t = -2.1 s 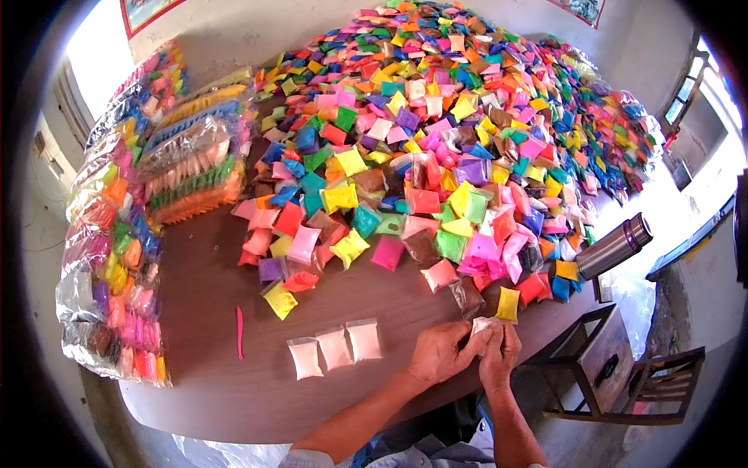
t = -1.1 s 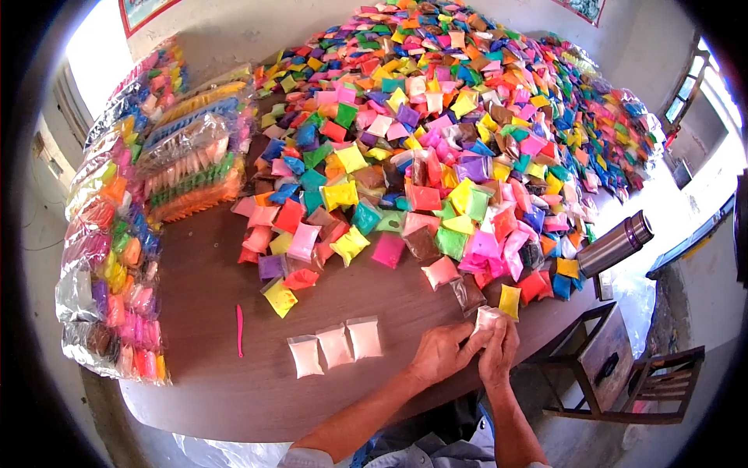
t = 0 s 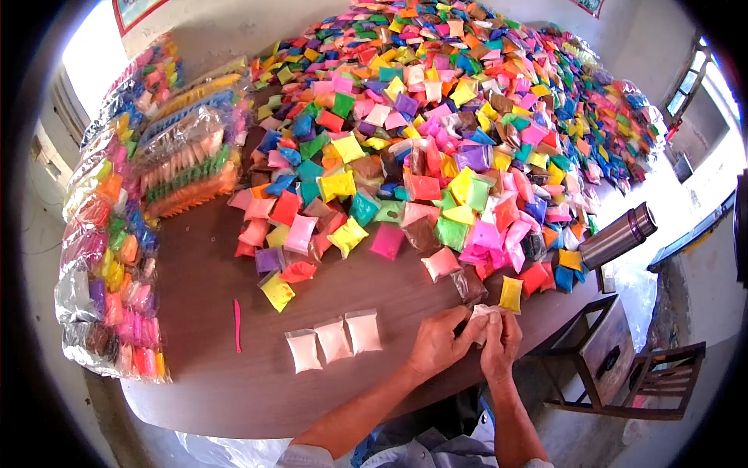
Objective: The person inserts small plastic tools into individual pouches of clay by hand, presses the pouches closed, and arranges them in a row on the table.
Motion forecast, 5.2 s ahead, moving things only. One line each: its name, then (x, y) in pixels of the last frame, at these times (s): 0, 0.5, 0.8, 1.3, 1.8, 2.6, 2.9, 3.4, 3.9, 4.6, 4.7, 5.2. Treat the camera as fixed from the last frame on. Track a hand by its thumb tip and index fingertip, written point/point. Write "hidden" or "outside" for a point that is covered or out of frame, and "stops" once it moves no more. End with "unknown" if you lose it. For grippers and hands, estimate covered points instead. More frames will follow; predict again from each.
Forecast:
pale pink clay pouch: (483, 319) (478, 323) (478, 324) (482, 321) (483, 320) (487, 318) (490, 317) (491, 317) (482, 322) (472, 331) (469, 336) (447, 351)
left hand: (478, 320)/(471, 319) (473, 316)/(469, 314) (475, 316)/(471, 316) (482, 321)/(470, 322) (484, 321)/(470, 324) (483, 326)/(469, 328) (485, 327)/(471, 330) (486, 327)/(472, 328) (482, 325)/(472, 324) (469, 321)/(466, 325) (460, 327)/(455, 332) (446, 352)/(440, 347)
right hand: (494, 316)/(486, 313) (490, 316)/(483, 315) (487, 317)/(482, 315) (492, 317)/(489, 313) (493, 314)/(485, 314) (502, 311)/(488, 311) (502, 312)/(489, 311) (502, 312)/(490, 313) (495, 315)/(485, 315) (488, 320)/(484, 319) (483, 326)/(479, 325) (467, 345)/(464, 340)

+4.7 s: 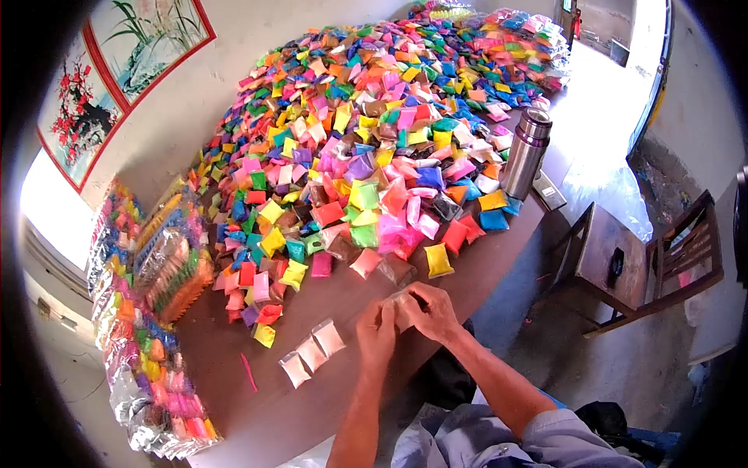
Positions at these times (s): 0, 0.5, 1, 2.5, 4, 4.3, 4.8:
pale pink clay pouch: (402, 309) (388, 328) (389, 320) (388, 326) (388, 319) (383, 319) (383, 315)
left hand: (390, 304)/(392, 311) (389, 329)/(388, 327) (401, 335)/(386, 320) (380, 328)/(376, 325) (387, 328)/(385, 329) (383, 326)/(380, 326) (383, 328)/(375, 323)
right hand: (407, 296)/(407, 296) (396, 316)/(397, 314) (390, 323)/(395, 311) (395, 321)/(390, 313) (394, 316)/(394, 307) stops

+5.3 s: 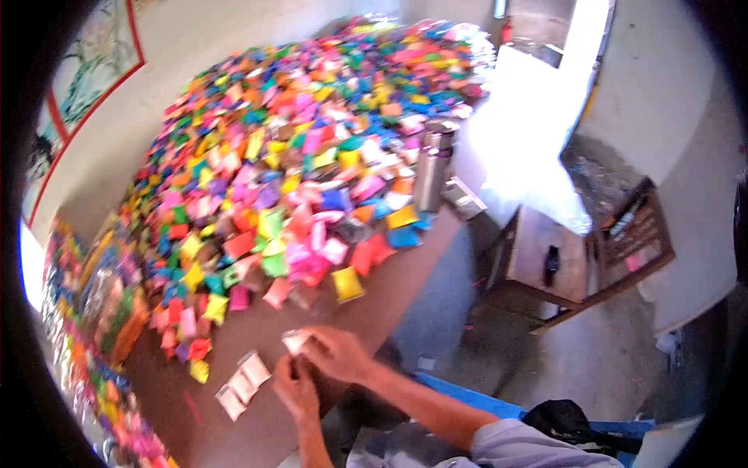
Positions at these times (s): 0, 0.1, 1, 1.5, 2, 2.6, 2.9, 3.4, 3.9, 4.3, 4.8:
pale pink clay pouch: (296, 343) (296, 342) (296, 353) (297, 355) (296, 354) (297, 342) (301, 336) (305, 338) (305, 333) (312, 330) (313, 333)
left hand: (300, 357)/(296, 357) (300, 355)/(295, 352) (301, 356)/(293, 353) (297, 356)/(290, 351) (293, 357)/(289, 349) (297, 340)/(294, 338) (294, 335)/(295, 332) (297, 338)/(298, 348) (303, 339)/(300, 348) (312, 341)/(310, 342) (305, 338)/(304, 344)
right hand: (304, 347)/(300, 334) (306, 344)/(300, 329) (307, 349)/(303, 340) (306, 350)/(305, 345) (305, 346)/(301, 340) (306, 341)/(304, 337) (309, 334)/(307, 326) (310, 335)/(310, 326) (310, 331)/(310, 325) (318, 327)/(316, 326) (320, 329)/(320, 329)

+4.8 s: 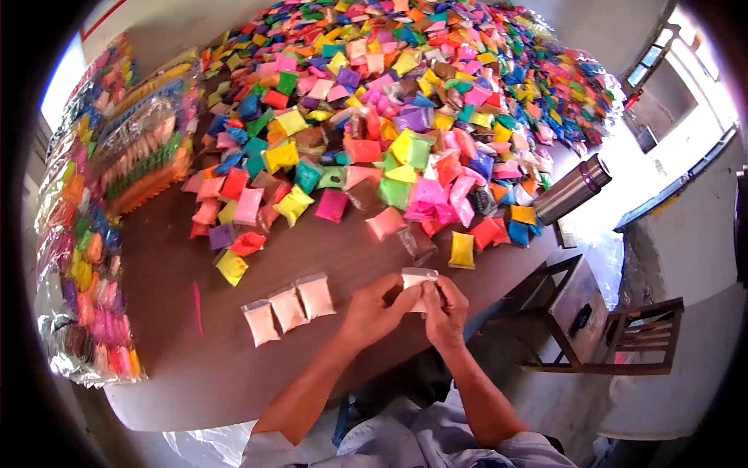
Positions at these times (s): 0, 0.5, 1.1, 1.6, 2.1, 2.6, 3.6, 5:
right hand: (426, 285)/(423, 284) (426, 285)/(422, 285) (423, 285)/(419, 286) (423, 287)/(418, 284) (422, 284)/(420, 279) (424, 283)/(419, 273) (422, 283)/(421, 268) (429, 285)/(429, 273)

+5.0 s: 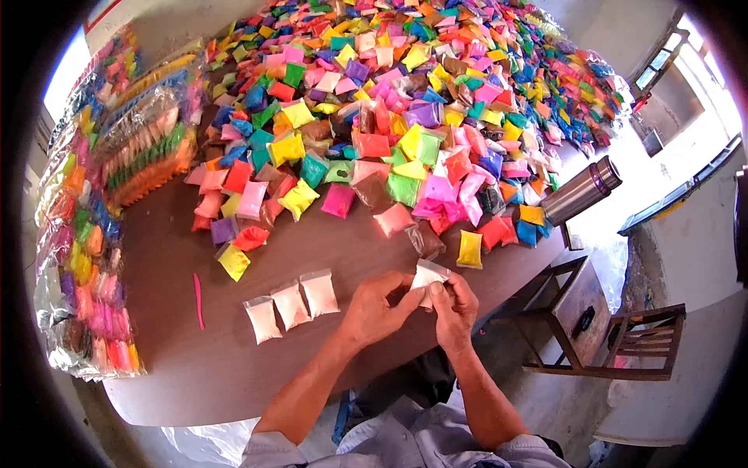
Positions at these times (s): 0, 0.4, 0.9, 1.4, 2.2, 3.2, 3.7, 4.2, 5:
pale pink clay pouch: (428, 280) (423, 287) (410, 297) (409, 299) (407, 297) (417, 287) (416, 282) (412, 281) (410, 286)
left hand: (420, 294)/(416, 282) (421, 289)/(416, 284) (404, 292)/(403, 294) (402, 291)/(400, 290) (396, 288)/(396, 289) (413, 292)/(399, 302) (415, 296)/(395, 309) (409, 298)/(389, 309) (401, 294)/(388, 305)
right hand: (437, 285)/(436, 272) (430, 286)/(429, 278) (420, 293)/(418, 286) (425, 296)/(424, 286) (430, 291)/(430, 283) stops

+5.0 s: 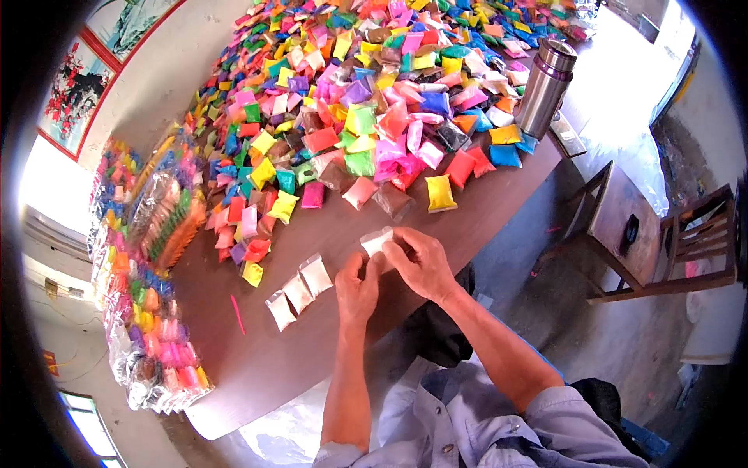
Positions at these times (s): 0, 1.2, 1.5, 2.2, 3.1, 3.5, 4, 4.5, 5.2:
pale pink clay pouch: (378, 246) (384, 263) (384, 263) (387, 261) (374, 256) (378, 249) (379, 245) (383, 241) (378, 245)
left hand: (376, 256)/(370, 269) (371, 256)/(374, 254) (372, 256)/(373, 253) (372, 256)/(376, 255) (373, 257)/(369, 267) (374, 256)/(371, 268) (378, 254)/(377, 258) (382, 254)/(377, 248) (376, 255)/(372, 254)

